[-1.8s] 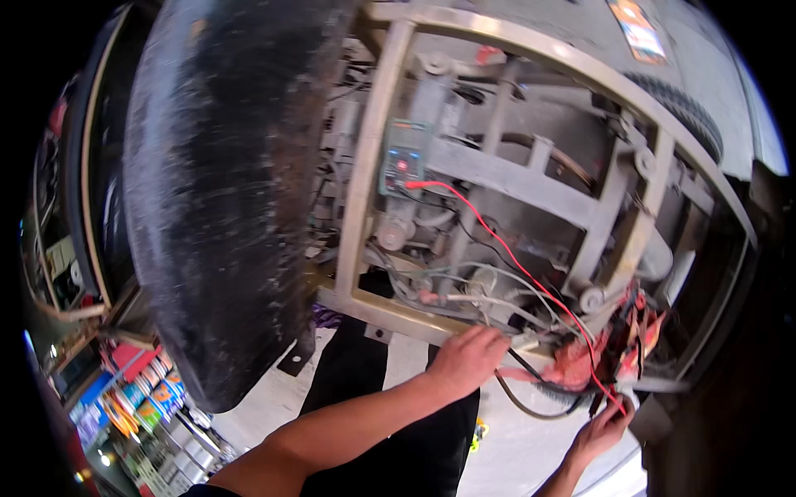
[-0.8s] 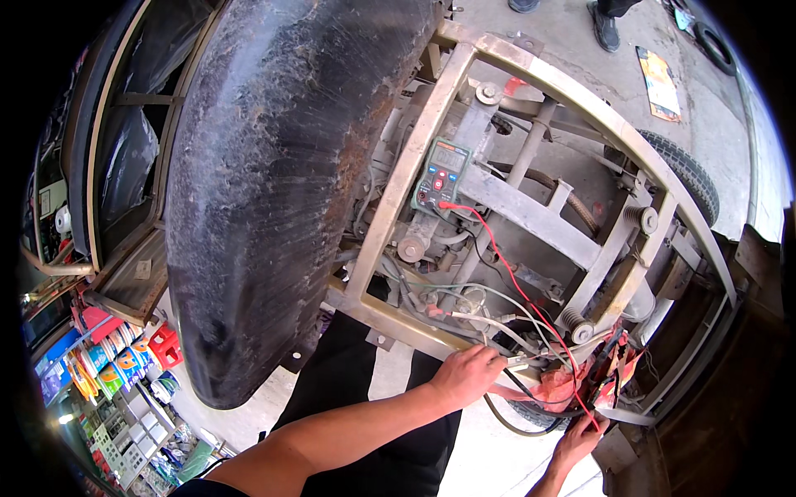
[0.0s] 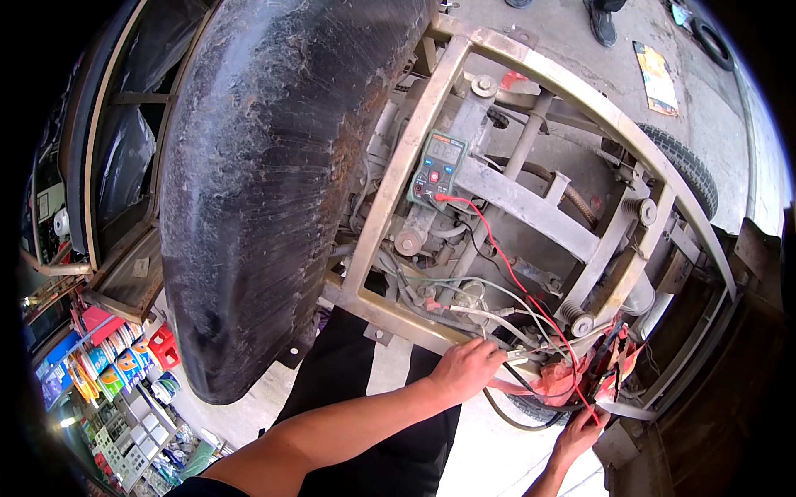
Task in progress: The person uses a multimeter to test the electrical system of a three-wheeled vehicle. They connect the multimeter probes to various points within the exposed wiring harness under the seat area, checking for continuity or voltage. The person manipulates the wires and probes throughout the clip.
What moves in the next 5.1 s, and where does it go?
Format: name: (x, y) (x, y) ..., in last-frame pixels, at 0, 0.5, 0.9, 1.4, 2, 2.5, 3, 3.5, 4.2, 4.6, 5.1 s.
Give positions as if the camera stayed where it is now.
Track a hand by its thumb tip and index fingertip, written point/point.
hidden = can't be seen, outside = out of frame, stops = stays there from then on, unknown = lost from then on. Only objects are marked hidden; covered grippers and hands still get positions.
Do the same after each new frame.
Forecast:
red multimeter probe with lead: (592, 414) (591, 412) (592, 412) (591, 411) (590, 403) (593, 394) (593, 393) (593, 395) (591, 396) (591, 398) (592, 387)
black multimeter probe with lead: (516, 375) (516, 375) (516, 374) (517, 374) (516, 368) (520, 366) (519, 362) (512, 356) (510, 358) (517, 372) (553, 388)
left hand: (491, 369)/(500, 355) (492, 369)/(500, 355) (493, 367)/(501, 356) (495, 367)/(501, 356) (494, 358)/(500, 351) (497, 354)/(499, 350) (496, 352)/(499, 347) (491, 350)/(497, 342) (491, 352)/(498, 343) (498, 363)/(506, 354) (536, 400)/(542, 385)
right hand: (596, 404)/(589, 412) (595, 403)/(590, 411) (594, 403)/(591, 409) (594, 403)/(588, 412) (591, 399)/(588, 403) (593, 396)/(592, 398) stops

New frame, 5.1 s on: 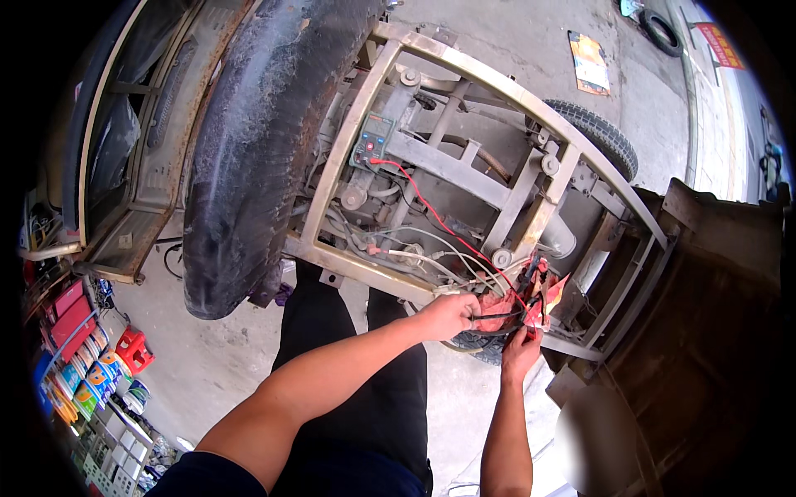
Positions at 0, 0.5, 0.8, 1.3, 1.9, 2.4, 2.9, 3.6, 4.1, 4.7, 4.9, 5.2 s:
black multimeter probe with lead: (488, 317) (489, 316) (514, 300) (510, 287) (526, 288) (529, 286) (529, 286) (528, 285) (529, 286) (529, 286) (530, 288) (519, 285)
left hand: (473, 328)/(478, 315) (483, 333)/(489, 326) (515, 304)/(518, 296) (525, 289)/(521, 286) (534, 288)/(527, 284) (535, 288)/(529, 279) (539, 287)/(531, 277) (538, 285)/(530, 277) (536, 287)/(530, 276) (532, 286)/(529, 276) (531, 289)/(530, 280) (522, 289)/(525, 284)

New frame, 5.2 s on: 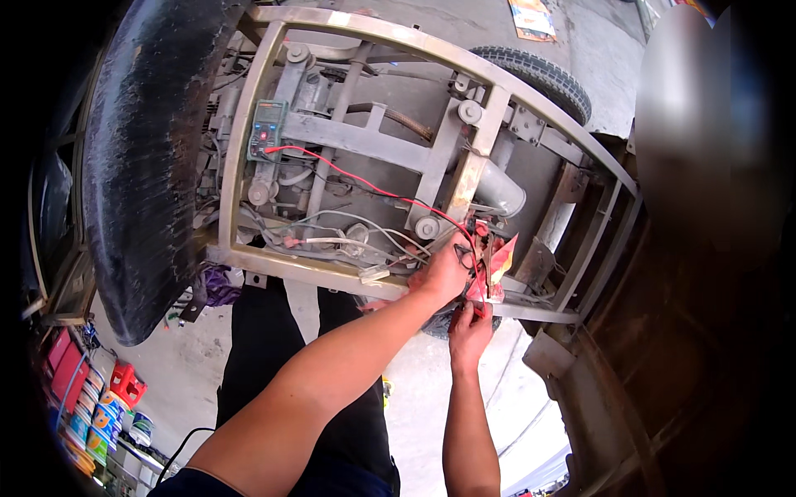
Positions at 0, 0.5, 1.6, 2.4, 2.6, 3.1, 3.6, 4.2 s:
black multimeter probe with lead: (461, 253) (464, 253) (458, 257) (457, 255) (458, 254) (479, 255) stops

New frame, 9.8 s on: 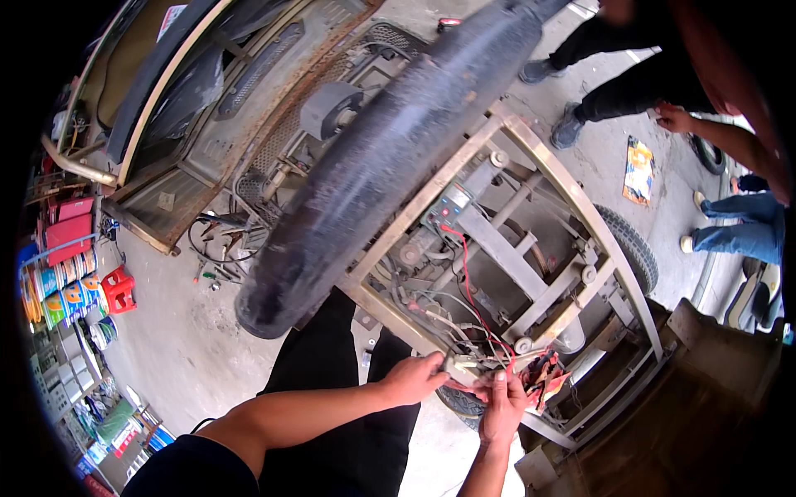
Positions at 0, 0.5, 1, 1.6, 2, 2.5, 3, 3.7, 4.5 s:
red multimeter probe with lead: (509, 373) (452, 356) (397, 336) (378, 395) (383, 402) (372, 407) (428, 382) (392, 398) (432, 368)
black multimeter probe with lead: (443, 365) (391, 357) (394, 372) (398, 391) (400, 405) (401, 396) (402, 386) (460, 400) (346, 362)
left hand: (449, 375)/(435, 370) (396, 371)/(390, 367) (379, 345)/(381, 359) (399, 369)/(401, 372) (395, 394)/(408, 382) (404, 368)/(409, 386) (399, 369)/(404, 362) (411, 366)/(414, 375) (366, 349)/(369, 356)
right hand: (499, 373)/(487, 377) (391, 282)/(385, 267) (397, 339)/(398, 333) (405, 391)/(401, 386) (412, 391)/(411, 391) (401, 385)/(404, 378) (426, 390)/(418, 389) (442, 401)/(446, 389) (442, 371)/(456, 366)

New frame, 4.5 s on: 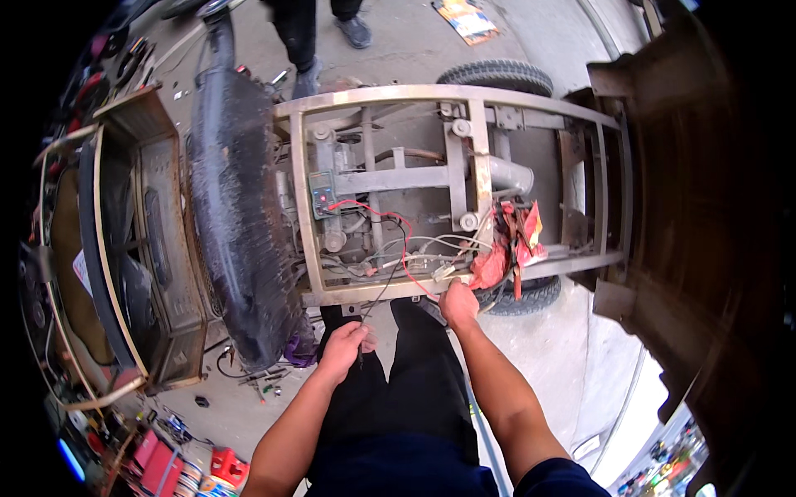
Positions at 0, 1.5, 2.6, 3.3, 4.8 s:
red multimeter probe with lead: (438, 299) hidden hidden (415, 278) (447, 278)
black multimeter probe with lead: (361, 348) hidden hidden hidden (464, 264)
left hand: (364, 328)/(373, 330) (426, 275)/(426, 268) (156, 416)/(157, 415) (304, 474)/(305, 478) (418, 293)/(410, 279)
right hand: (445, 295)/(454, 282) (417, 283)/(410, 299) (404, 279)/(408, 281) (394, 259)/(398, 257) (448, 267)/(441, 267)

